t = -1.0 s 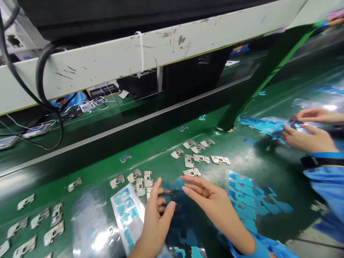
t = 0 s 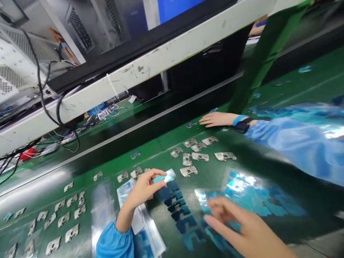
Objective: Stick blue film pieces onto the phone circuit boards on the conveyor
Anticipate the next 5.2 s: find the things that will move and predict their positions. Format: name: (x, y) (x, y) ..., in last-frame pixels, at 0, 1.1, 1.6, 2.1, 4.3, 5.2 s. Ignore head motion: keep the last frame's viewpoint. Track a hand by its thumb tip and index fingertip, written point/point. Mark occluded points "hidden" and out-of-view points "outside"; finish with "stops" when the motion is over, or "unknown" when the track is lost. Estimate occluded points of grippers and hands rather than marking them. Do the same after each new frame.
clear sheet of blue film pieces: (180, 214) (166, 201) (177, 202) (196, 209) (188, 207) (188, 207)
phone circuit board: hidden hidden hidden hidden (150, 176) (181, 185)
left hand: (167, 183)/(165, 176) (168, 174)/(160, 164) (189, 211)/(190, 176) (190, 196)/(188, 183) (150, 167)/(148, 168) (184, 195)/(178, 184)

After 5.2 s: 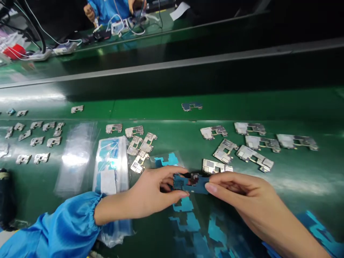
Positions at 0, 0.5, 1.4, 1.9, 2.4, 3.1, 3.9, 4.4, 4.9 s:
blue film piece: (191, 184) (201, 179) (208, 177) (218, 178) (219, 178) (213, 179) (222, 182) (229, 194) (229, 210)
phone circuit board: (192, 180) (202, 175) (209, 173) (220, 174) (220, 175) (213, 176) (222, 179) (229, 191) (229, 208)
left hand: (190, 197)/(186, 173) (193, 202)/(186, 177) (192, 196)/(187, 178) (184, 177)/(191, 178) (186, 178)/(190, 178) (186, 183)/(182, 180) (193, 184)/(186, 183) (195, 186)/(181, 182) (186, 175)/(182, 180)
right hand: (203, 188)/(205, 185) (207, 186)/(207, 190) (204, 184)/(205, 192) (204, 185)/(201, 190) (205, 185)/(203, 192) (200, 183)/(201, 193) (198, 183)/(213, 193) (192, 183)/(203, 197) (197, 175)/(202, 199)

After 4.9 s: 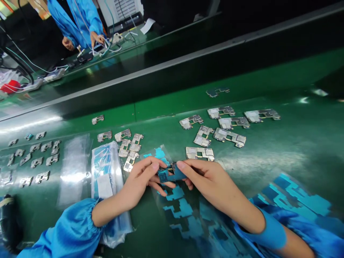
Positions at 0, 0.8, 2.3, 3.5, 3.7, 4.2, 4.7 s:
clear sheet of blue film pieces: (176, 204) (176, 204) (176, 204) (170, 215) (170, 217) (162, 219) (160, 209)
blue film piece: (171, 173) (161, 191) (159, 97) stops
phone circuit board: (171, 172) (161, 189) (159, 97) stops
blue film piece: hidden hidden hidden (171, 175) (170, 178) (168, 180) (223, 137)
left hand: (163, 162)/(166, 169) (150, 162)/(166, 169) (174, 196)/(158, 156) (170, 181)/(169, 165) (166, 175)/(166, 175) (156, 181)/(166, 177) (162, 161)/(164, 153)
right hand: (176, 162)/(186, 183) (169, 172)/(174, 177) (230, 211)/(204, 197) (175, 177)/(171, 163) (174, 181)/(170, 166) (177, 174)/(181, 174) (235, 144)/(229, 139)

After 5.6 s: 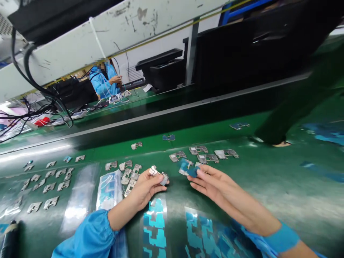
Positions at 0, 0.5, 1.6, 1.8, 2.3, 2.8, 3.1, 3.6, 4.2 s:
blue film piece: (189, 169) (172, 183) (175, 191) stops
phone circuit board: (159, 176) (167, 185) (174, 188) (174, 188) (173, 188) (175, 188) stops
left hand: (168, 176)/(161, 177) (173, 187)/(165, 178) (177, 199)/(173, 183) (177, 199)/(173, 183) (173, 193)/(174, 185) (169, 185)/(175, 188) (172, 187)/(176, 190) stops
right hand: (197, 170)/(197, 172) (181, 183)/(181, 181) (181, 189)/(186, 190) (182, 190)/(187, 191) (180, 192)/(185, 191) (181, 190)/(184, 193) (181, 191)/(183, 193) (181, 191)/(183, 194) (181, 193)/(185, 196)

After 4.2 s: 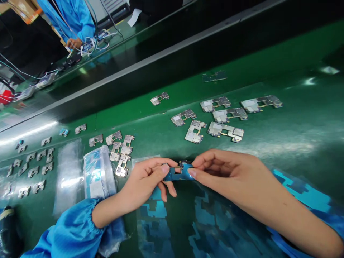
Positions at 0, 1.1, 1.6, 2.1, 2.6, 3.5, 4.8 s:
blue film piece: (179, 173) (176, 176) (162, 177) (162, 177) (163, 176) (167, 175) (171, 174)
phone circuit board: (179, 169) (176, 170) (162, 171) (162, 172) (164, 170) (165, 169) (171, 169)
left hand: (175, 165)/(178, 168) (165, 164)/(177, 167) (162, 165)/(176, 166) (164, 170)/(177, 167) (165, 172)/(177, 167) (170, 169)/(178, 167) (176, 174)/(178, 171)

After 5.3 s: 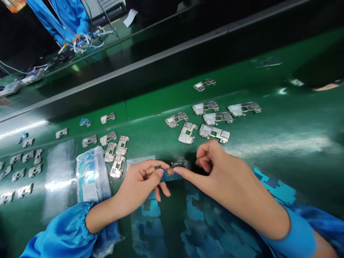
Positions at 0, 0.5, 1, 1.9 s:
blue film piece: (171, 175) (165, 200) (144, 87) (144, 87)
phone circuit board: (171, 171) (165, 197) (144, 87) (144, 87)
phone circuit board: (118, 166) (118, 166) (118, 166) (146, 153)
left hand: (173, 171)/(172, 171) (179, 186)/(164, 183) (140, 106)/(134, 99) (141, 159)/(148, 158)
right hand: (179, 167)/(199, 165) (178, 170)/(177, 188) (180, 154)/(179, 162) (151, 176)/(146, 174)

